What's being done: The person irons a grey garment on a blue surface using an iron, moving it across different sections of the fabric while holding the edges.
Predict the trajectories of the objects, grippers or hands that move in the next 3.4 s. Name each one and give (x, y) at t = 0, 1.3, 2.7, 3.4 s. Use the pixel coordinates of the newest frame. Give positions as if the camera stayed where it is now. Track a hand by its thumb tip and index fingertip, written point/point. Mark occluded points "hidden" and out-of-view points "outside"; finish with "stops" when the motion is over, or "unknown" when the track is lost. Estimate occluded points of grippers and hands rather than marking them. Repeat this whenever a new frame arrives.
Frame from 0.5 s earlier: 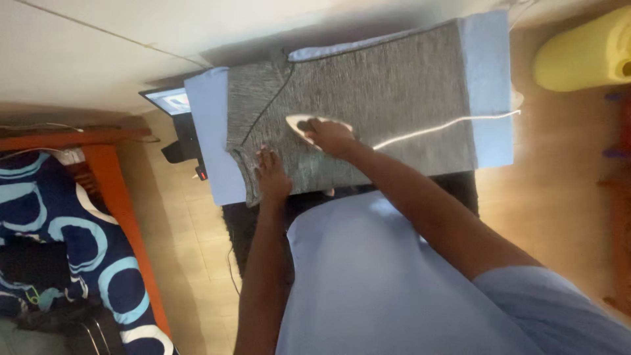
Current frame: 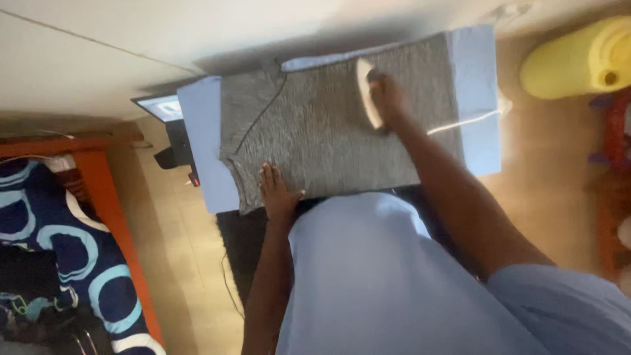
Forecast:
white clothes iron: (372, 95) (438, 95) (442, 125) (431, 77)
right hand: (376, 89)/(378, 83) (443, 82)/(451, 82) (440, 124)/(447, 116) (431, 69)/(443, 66)

